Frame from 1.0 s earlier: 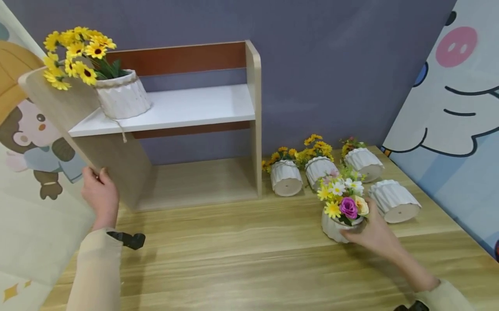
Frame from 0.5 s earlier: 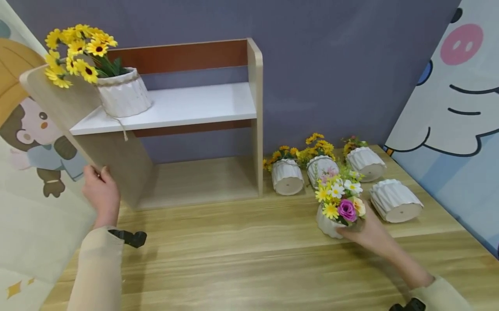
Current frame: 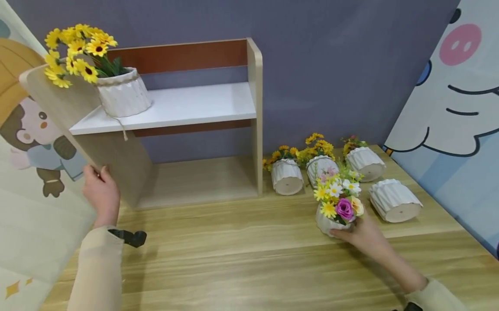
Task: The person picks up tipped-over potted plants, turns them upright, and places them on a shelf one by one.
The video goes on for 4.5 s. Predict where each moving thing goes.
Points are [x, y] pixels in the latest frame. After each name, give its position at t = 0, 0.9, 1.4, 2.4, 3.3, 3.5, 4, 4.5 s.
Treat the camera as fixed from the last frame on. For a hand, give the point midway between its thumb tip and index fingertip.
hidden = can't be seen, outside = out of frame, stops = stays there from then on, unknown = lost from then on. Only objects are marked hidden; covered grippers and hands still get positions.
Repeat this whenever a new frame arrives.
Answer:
white pot with mixed colorful flowers: [335, 212] [327, 205] [316, 199] [283, 176] [253, 140] [245, 134] [228, 115] [212, 96]
right hand: [341, 215] [335, 203] [323, 197] [288, 175] [258, 136] [251, 129] [235, 110] [220, 93]

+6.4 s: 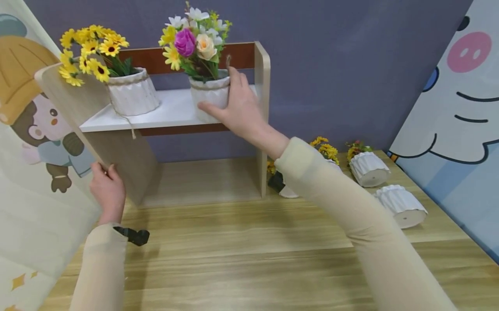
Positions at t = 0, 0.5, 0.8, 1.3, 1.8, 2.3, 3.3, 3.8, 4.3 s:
white pot with mixed colorful flowers: [209, 84] [202, 81] [201, 81] [201, 81] [193, 80] [187, 78] [181, 76] [178, 75] [176, 76]
right hand: [215, 82] [207, 79] [206, 81] [208, 83] [202, 83] [195, 81] [190, 79] [186, 78] [184, 77]

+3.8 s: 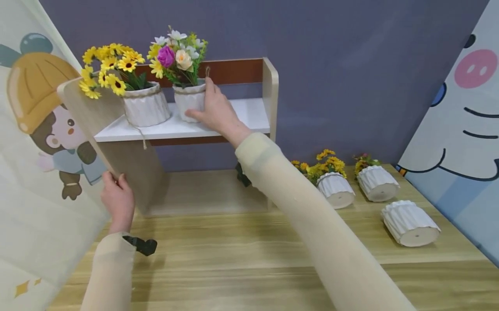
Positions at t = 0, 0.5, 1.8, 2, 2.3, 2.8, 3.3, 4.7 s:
right hand: [197, 91] [194, 90] [205, 110] [206, 116] [212, 123] [226, 138] [252, 146] [326, 168]

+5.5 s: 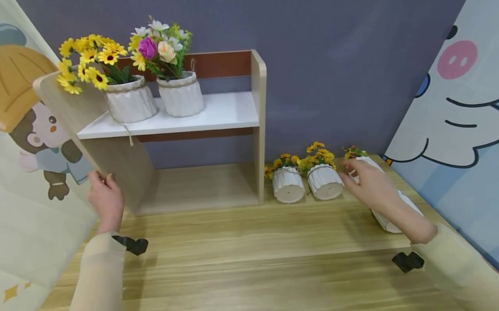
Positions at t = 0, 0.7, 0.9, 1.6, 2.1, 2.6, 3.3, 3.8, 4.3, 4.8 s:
white ribbed pot with red succulent: [398, 212] [398, 212] [398, 212] [398, 212] [395, 210] [390, 207] [377, 200] [373, 200] [374, 197] [364, 189]
right hand: [344, 170] [372, 182] [376, 187] [384, 200] [384, 205] [384, 204] [378, 190] [376, 191] [375, 188] [365, 179]

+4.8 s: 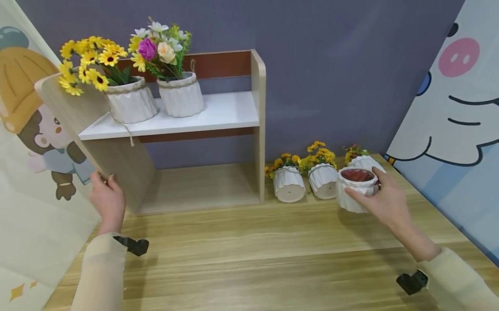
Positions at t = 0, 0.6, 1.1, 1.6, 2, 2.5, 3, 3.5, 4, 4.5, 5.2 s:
white ribbed pot with red succulent: [357, 190] [343, 180] [329, 175] [322, 169] [301, 160] [277, 153] [258, 147] [242, 132] [230, 117] [221, 107] [221, 98]
right hand: [365, 179] [349, 170] [338, 166] [331, 158] [308, 151] [285, 142] [266, 134] [248, 118] [234, 101] [224, 90] [223, 81]

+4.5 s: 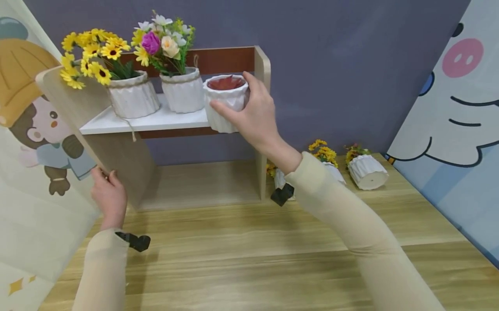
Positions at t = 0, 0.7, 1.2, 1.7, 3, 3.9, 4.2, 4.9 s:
white ribbed pot with red succulent: [226, 104] [224, 95] [227, 91] [228, 88] stops
right hand: [229, 86] [227, 77] [228, 73] [231, 71] [241, 95] [271, 118] [282, 127] [285, 157]

